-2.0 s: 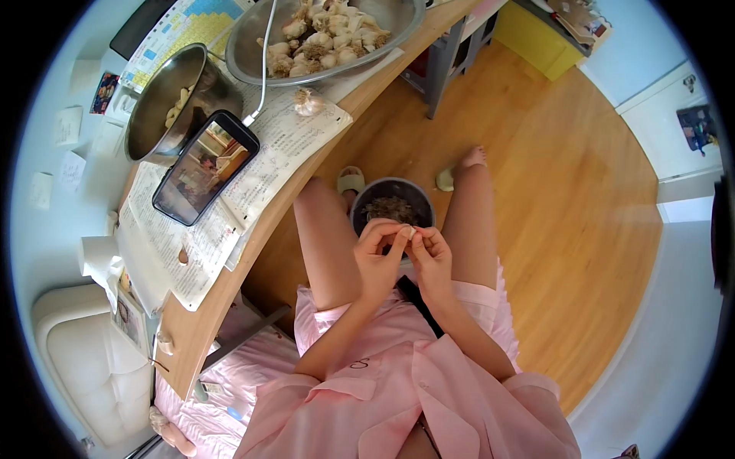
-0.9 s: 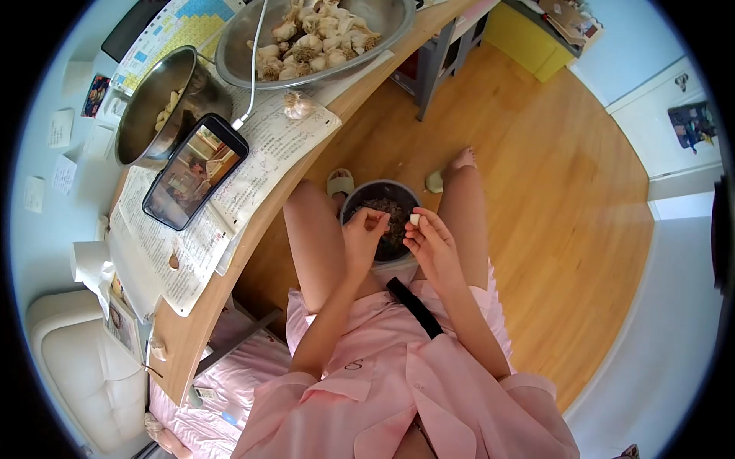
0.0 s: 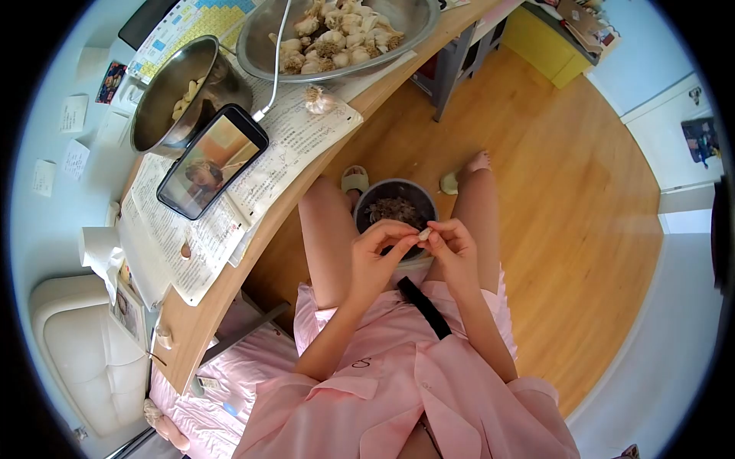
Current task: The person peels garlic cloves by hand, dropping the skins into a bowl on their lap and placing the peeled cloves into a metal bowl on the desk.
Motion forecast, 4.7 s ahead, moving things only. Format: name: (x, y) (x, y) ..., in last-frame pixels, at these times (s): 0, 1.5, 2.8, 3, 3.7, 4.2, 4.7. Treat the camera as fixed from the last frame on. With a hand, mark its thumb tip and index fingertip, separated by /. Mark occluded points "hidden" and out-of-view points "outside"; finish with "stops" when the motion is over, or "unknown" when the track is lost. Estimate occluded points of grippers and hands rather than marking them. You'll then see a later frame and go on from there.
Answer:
garlic clove: (424, 234) (437, 251) (422, 247) (424, 252) (420, 246) (418, 238) (423, 249)
left hand: (412, 239)/(413, 234) (433, 255)/(428, 251) (413, 252)/(415, 241) (416, 256)/(415, 246) (410, 246)/(415, 242) (416, 249)/(415, 230) (419, 252)/(410, 257)
right hand: (432, 235)/(429, 227) (440, 258)/(435, 243) (426, 255)/(429, 244) (424, 259)/(430, 253) (418, 254)/(426, 244) (422, 241)/(422, 236) (429, 252)/(432, 251)

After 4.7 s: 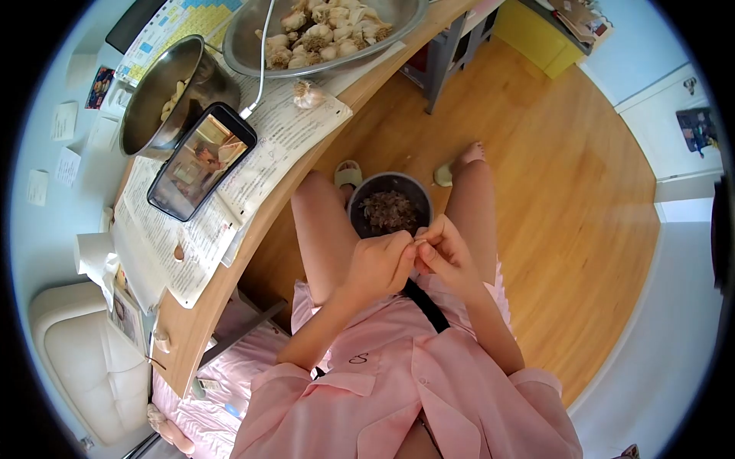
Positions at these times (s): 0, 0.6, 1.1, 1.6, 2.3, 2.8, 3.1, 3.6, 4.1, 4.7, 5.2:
garlic clove: (417, 242) (420, 249) (407, 249) (410, 236) (411, 238) (409, 241) (408, 238) (416, 223) (414, 231) (412, 245) (416, 250)
left hand: (413, 246)/(404, 251) (411, 239)/(415, 252) (402, 248)/(402, 245) (402, 240)/(403, 231) (406, 241)/(408, 231) (403, 241)/(402, 236) (399, 237)/(398, 234) (392, 219)/(392, 214) (407, 240)/(408, 226) (410, 251)/(406, 247) (406, 255)/(408, 248)
right hand: (423, 245)/(426, 244) (420, 258)/(427, 250) (408, 259)/(408, 242) (413, 242)/(413, 232) (415, 245)/(414, 236) (414, 247)/(412, 238) (415, 243)/(411, 234) (426, 225)/(414, 212) (423, 228)/(412, 223) (423, 241)/(419, 238) (425, 246)/(417, 247)

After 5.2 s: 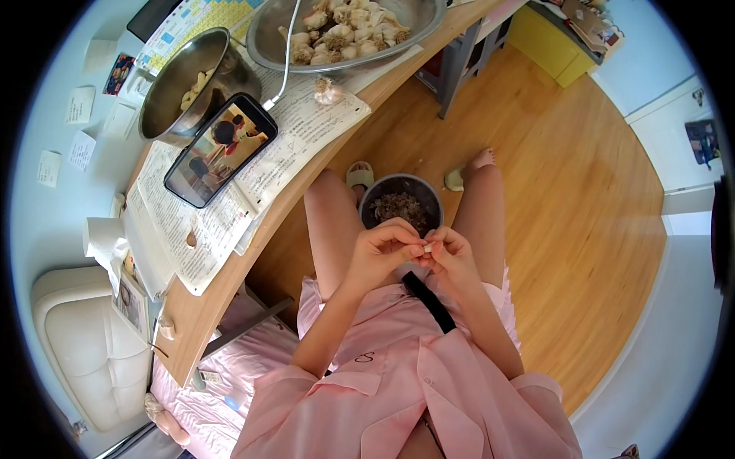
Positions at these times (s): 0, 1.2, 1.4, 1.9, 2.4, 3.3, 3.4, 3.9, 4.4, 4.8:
garlic clove: (428, 247) (424, 239) (421, 239) (424, 241) (423, 238) (426, 240) (425, 240) (417, 240) (422, 230) (422, 230)
left hand: (418, 251)/(421, 244) (409, 243)/(411, 235) (409, 244)/(409, 237) (403, 245)/(403, 238) (399, 219)/(399, 213) (418, 243)/(423, 233) (414, 241)/(420, 233) (410, 237)/(415, 231) stops
right hand: (437, 242)/(429, 243) (428, 243)/(429, 233) (426, 243)/(431, 233) (430, 245)/(437, 234) (426, 245)/(431, 236) (426, 248)/(431, 242) (426, 248)/(432, 243) (420, 248)/(417, 226) (427, 238)/(428, 219) (427, 239)/(427, 220)

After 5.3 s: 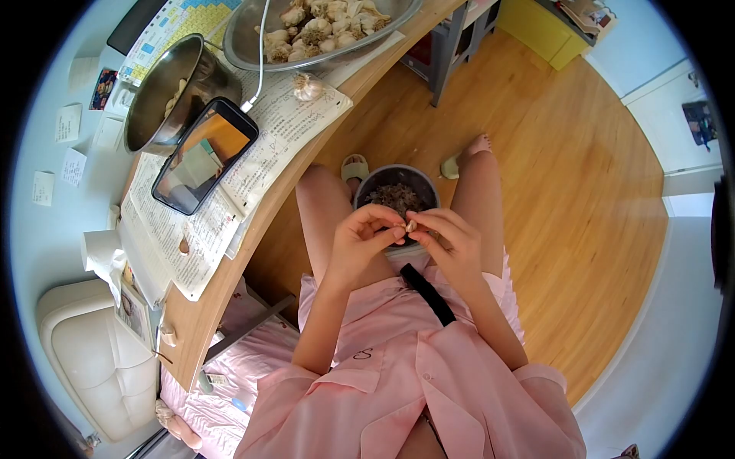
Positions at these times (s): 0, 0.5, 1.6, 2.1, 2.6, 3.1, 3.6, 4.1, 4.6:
left hand: (399, 232)/(398, 220) (400, 231)/(399, 221) (392, 200)/(391, 197) (399, 207)/(399, 196) (412, 222)/(416, 213) (415, 223)/(415, 218) (408, 220)/(408, 214) (404, 220)/(402, 214) (399, 222)/(397, 216)

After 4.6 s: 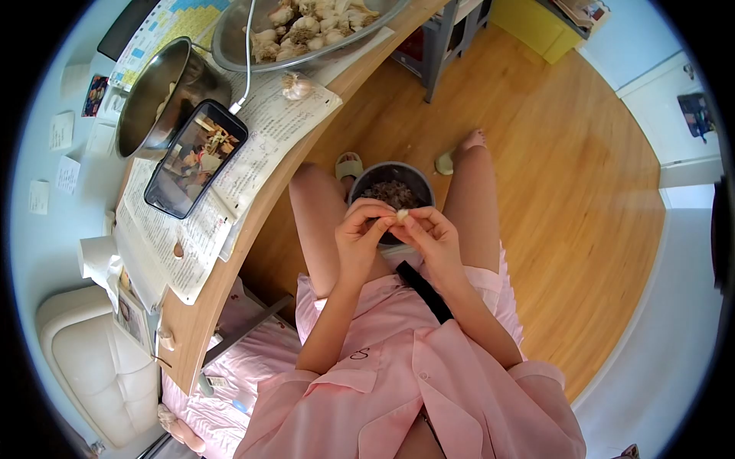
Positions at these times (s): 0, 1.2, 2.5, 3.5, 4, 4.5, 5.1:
garlic clove: (402, 215) (408, 217) (418, 239) (434, 254) (433, 277) (427, 266) (426, 260)
left hand: (392, 219)/(390, 213) (399, 229)/(392, 209) (410, 252)/(409, 239) (423, 269)/(420, 249) (427, 283)/(422, 271) (420, 279)/(412, 254) (412, 269)/(415, 261)
right hand: (411, 220)/(406, 215) (411, 228)/(414, 217) (423, 242)/(421, 230) (432, 266)/(453, 232) (432, 282)/(440, 256) (432, 279)/(455, 248) (437, 270)/(461, 251)

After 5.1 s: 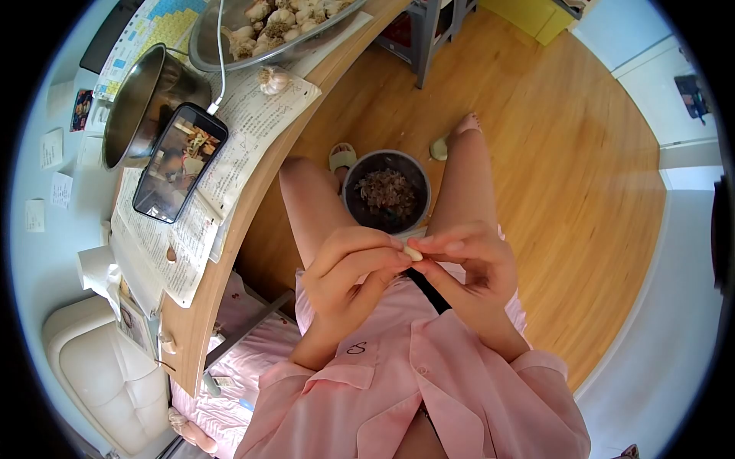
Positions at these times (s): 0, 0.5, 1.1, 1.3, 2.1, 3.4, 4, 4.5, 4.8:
left hand: (399, 262)/(400, 254) (405, 264)/(404, 251) (395, 262)/(390, 253) (399, 258)/(396, 242) (401, 263)/(391, 240) (402, 285)/(401, 279) (400, 278)/(396, 274) (407, 277)/(393, 279) (405, 275)/(397, 274)
right hand: (425, 262)/(448, 242) (419, 266)/(428, 238) (414, 273)/(437, 214) (418, 271)/(442, 212) (427, 257)/(443, 200) (417, 271)/(413, 206) stops

